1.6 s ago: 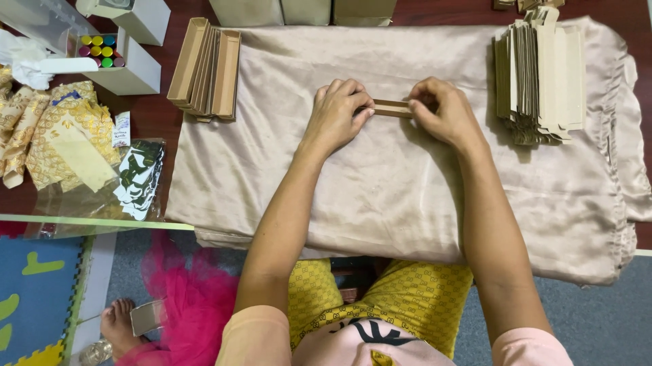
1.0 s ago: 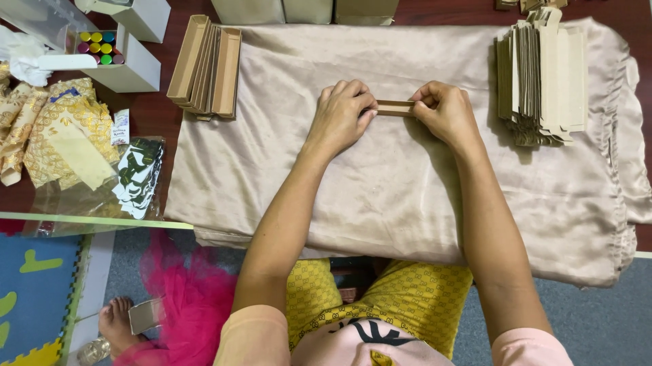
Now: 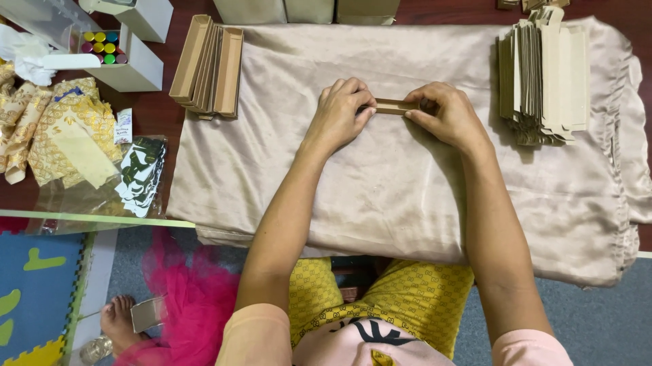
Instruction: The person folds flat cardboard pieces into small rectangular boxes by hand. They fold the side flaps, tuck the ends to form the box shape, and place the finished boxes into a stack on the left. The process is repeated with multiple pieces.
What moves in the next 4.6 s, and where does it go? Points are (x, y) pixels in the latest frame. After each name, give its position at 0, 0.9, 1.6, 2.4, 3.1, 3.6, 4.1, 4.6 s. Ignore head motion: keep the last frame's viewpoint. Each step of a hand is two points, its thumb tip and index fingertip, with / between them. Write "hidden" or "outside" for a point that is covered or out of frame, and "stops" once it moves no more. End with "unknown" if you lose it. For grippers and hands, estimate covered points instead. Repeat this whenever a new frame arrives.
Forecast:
folded brown cardboard tray: (393, 106) (381, 102) (381, 107) (227, 61) (227, 65) (233, 65) stops
flat die-cut cardboard box blank: hidden hidden hidden hidden hidden (580, 80) (558, 57) (390, 83)
left hand: (371, 115)/(371, 111) (346, 112)/(350, 91) (348, 122)/(348, 121) (235, 105)/(224, 100) (237, 104)/(222, 95) (357, 103)/(354, 83) (381, 98)/(383, 83) (371, 100)/(372, 68)
right hand: (412, 116)/(408, 100) (419, 108)/(418, 102) (416, 103)/(416, 99) (396, 113)/(397, 91) (394, 116)/(395, 95) (515, 65)/(533, 53) (529, 70)/(539, 75) (402, 100)/(407, 97)

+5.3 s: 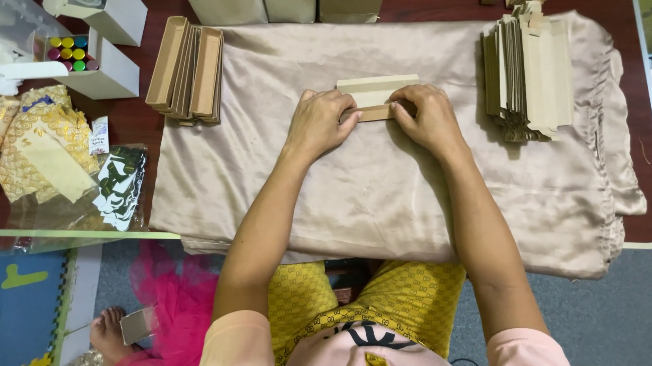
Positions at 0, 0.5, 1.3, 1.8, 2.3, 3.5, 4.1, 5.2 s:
left hand: (357, 116)/(352, 113) (368, 116)/(368, 107) (366, 114)/(363, 105) (346, 111)/(351, 89) (369, 114)/(369, 107) (354, 108)/(353, 74) (365, 121)/(372, 99) (372, 125)/(359, 90)
right hand: (391, 108)/(390, 99) (387, 110)/(388, 96) (381, 110)/(379, 104) (405, 99)/(403, 86) (383, 107)/(384, 96) (399, 105)/(396, 73) (385, 102)/(383, 100) (378, 118)/(389, 89)

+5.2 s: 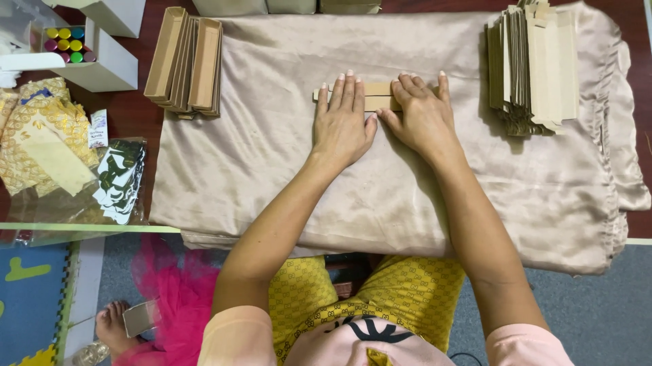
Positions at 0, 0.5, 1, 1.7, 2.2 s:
left hand: (373, 119)/(361, 83) (375, 119)/(370, 86) (373, 116)/(368, 84) (374, 112)/(377, 96) (369, 109)/(367, 105)
right hand: (380, 111)/(392, 82) (382, 111)/(388, 86) (379, 110)/(381, 93) (383, 112)/(383, 100) (392, 109)/(394, 104)

